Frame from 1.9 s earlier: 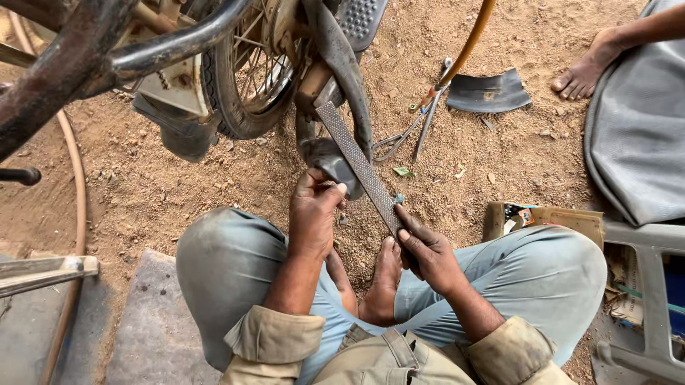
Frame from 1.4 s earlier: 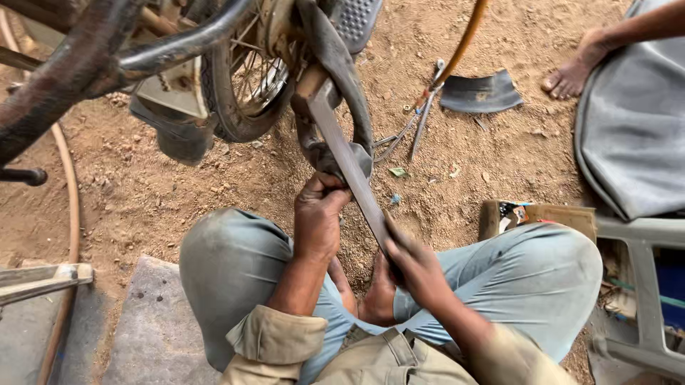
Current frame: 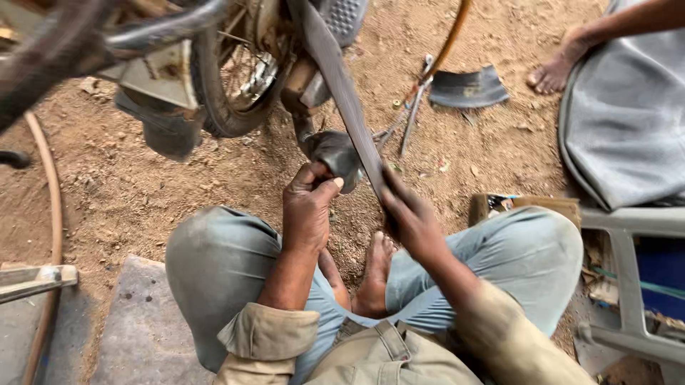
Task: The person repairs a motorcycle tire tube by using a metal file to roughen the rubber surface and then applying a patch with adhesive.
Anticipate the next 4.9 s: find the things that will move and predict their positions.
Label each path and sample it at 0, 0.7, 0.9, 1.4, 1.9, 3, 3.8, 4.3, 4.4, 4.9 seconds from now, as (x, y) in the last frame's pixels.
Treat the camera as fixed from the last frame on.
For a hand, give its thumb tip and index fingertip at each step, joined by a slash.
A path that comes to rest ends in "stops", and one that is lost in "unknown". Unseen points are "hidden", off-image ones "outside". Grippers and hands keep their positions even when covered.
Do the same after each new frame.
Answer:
flat metal file: (348, 107) (369, 190) (334, 125) (368, 185) (393, 213) (382, 181) (373, 156) (377, 203) (358, 139) (538, 111)
left hand: (338, 180)/(332, 169) (333, 181)/(332, 159) (334, 185)/(333, 156) (342, 187)/(344, 157) (351, 184)/(353, 167) (346, 181)/(344, 166) (362, 186)/(365, 177) (351, 182)/(351, 174) (354, 183)/(356, 176) (349, 181)/(345, 163)
right hand: (388, 200)/(385, 173) (410, 249)/(405, 223) (370, 210)/(370, 186) (393, 242)/(393, 214) (417, 270)/(413, 243) (415, 244)/(410, 220) (397, 241)/(396, 216) (401, 254)/(398, 226) (385, 222)/(384, 195) (465, 172)/(473, 181)

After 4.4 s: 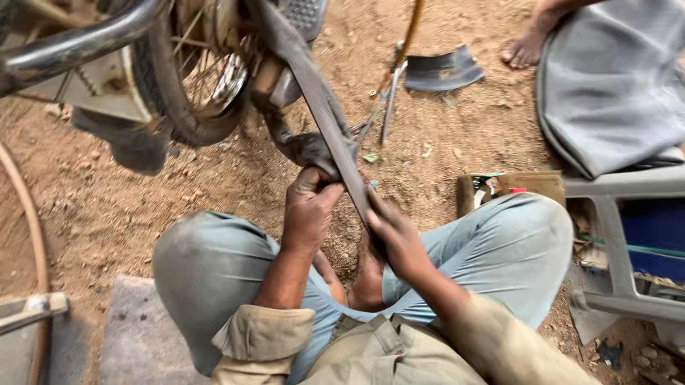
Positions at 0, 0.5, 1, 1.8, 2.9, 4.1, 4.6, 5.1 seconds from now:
flat metal file: (331, 137) (583, 85) (459, 108) (418, 140) stops
black rubber inner tube: (318, 151) (332, 153) (332, 157) (330, 148) (332, 161) (282, 175) (285, 171) (288, 171)
red and silver glue tube: hidden (534, 192) (534, 192) hidden (518, 152) (308, 213) stops
left hand: (341, 183)/(343, 176) (336, 181)/(332, 163) (336, 188)/(332, 174) (339, 180)/(333, 163) (342, 192)/(339, 179) (289, 194)/(278, 174) (294, 191)/(282, 170) (292, 192)/(279, 167)
right hand: (376, 220)/(374, 193) (455, 167)/(463, 175) (433, 158)/(444, 160) (495, 187)/(503, 190) (510, 142)/(493, 144) (347, 181)/(362, 193) (353, 198)/(351, 187) (349, 203)/(347, 189)

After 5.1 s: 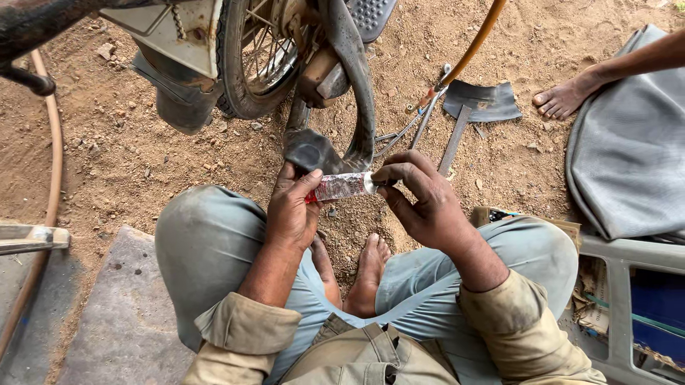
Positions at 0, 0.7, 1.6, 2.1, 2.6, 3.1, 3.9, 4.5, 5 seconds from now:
black rubber inner tube: (317, 152) (331, 155) (340, 158) (338, 157) (338, 157) (336, 157) (342, 153) (335, 156) (328, 147)
red and silver glue tube: (341, 186) (354, 212) (401, 129) (393, 130) (396, 132) (388, 135) (358, 192) (320, 198) (324, 195)
left hand: (317, 173)/(308, 146) (341, 189)/(335, 157) (321, 166)/(337, 166) (327, 167)/(345, 167) (325, 166)/(343, 168) (329, 167)/(345, 170) (379, 210)/(351, 168) (345, 190)/(336, 167) (343, 194)/(334, 171)
right hand: (379, 191)/(380, 175) (361, 199)/(354, 212) (403, 123)/(400, 125) (393, 131)/(393, 129) (396, 134)/(397, 132) (388, 135)/(388, 132) (390, 183)/(365, 185) (389, 213)/(381, 210) (334, 194)/(329, 183)

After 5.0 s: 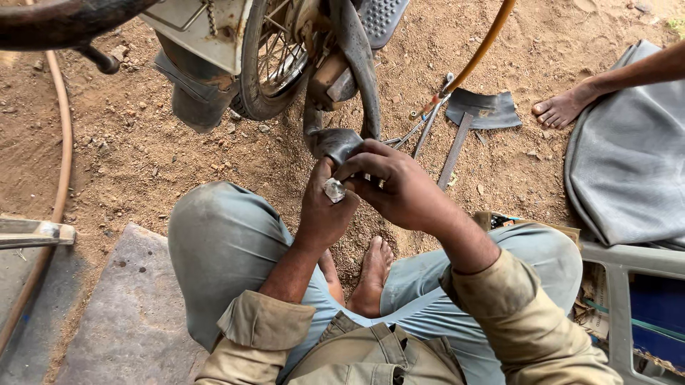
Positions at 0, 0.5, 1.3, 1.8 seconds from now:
red and silver glue tube: (334, 191) (341, 198) (339, 188) (479, 106)
left hand: (353, 191)/(345, 168) (364, 193)/(346, 161) (359, 191)/(344, 157) (296, 154)/(322, 146)
right hand: (348, 188)/(344, 177) (344, 199)/(340, 188) (332, 210)/(360, 180) (493, 153)/(490, 130)

